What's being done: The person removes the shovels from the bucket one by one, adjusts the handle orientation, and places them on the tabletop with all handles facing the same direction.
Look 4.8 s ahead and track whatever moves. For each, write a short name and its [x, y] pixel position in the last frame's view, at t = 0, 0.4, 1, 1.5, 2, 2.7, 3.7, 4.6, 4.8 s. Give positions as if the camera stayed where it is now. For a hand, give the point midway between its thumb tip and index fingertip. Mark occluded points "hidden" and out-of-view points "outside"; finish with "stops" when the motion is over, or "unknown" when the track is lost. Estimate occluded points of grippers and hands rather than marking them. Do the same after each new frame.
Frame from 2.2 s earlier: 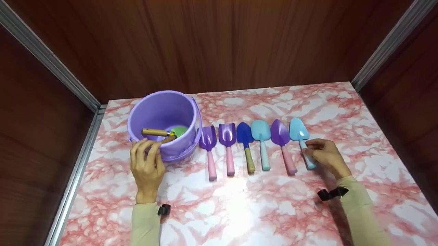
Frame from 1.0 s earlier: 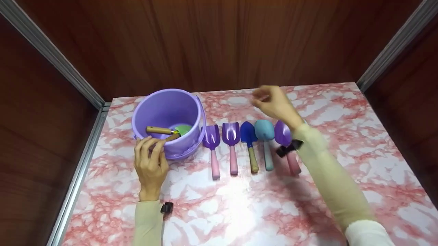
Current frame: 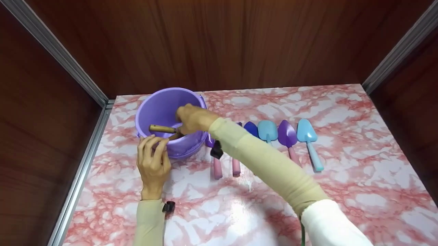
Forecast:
green shovel with wooden handle: hidden hidden hidden hidden hidden hidden [207, 109] [265, 116] [276, 119]
right hand: [183, 125] [179, 133] [181, 132] [177, 130] [184, 128] [185, 115] [223, 117] [276, 127] [286, 130]

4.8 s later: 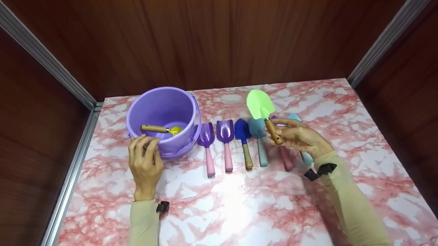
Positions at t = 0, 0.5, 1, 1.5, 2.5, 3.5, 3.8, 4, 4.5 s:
green shovel with wooden handle: [265, 114] [284, 120] [297, 121] [310, 122] [318, 128] stops
right hand: [275, 124] [291, 131] [304, 132] [313, 132] [325, 137] [323, 137] [324, 139] [325, 138] [323, 128]

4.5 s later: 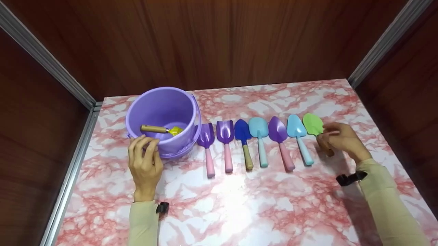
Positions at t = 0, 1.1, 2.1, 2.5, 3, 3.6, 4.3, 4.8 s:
yellow shovel with wooden handle: [164, 130] [164, 130] [164, 130] [155, 129] [154, 133] [154, 127] hidden hidden
right hand: [323, 129] [221, 88] [163, 120] [161, 124] [164, 132] [165, 129] [175, 117] [178, 114]

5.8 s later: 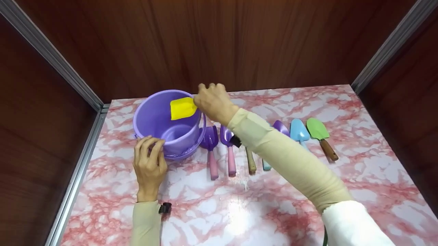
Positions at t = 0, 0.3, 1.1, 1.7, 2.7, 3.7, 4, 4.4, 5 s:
yellow shovel with wooden handle: [192, 105] [202, 106] [226, 111] [244, 115] [289, 118] [318, 122] [324, 125] [332, 129] [340, 136]
right hand: [209, 99] [219, 103] [239, 115] [258, 123] [300, 125] [327, 128] [331, 130] [339, 134] [347, 140]

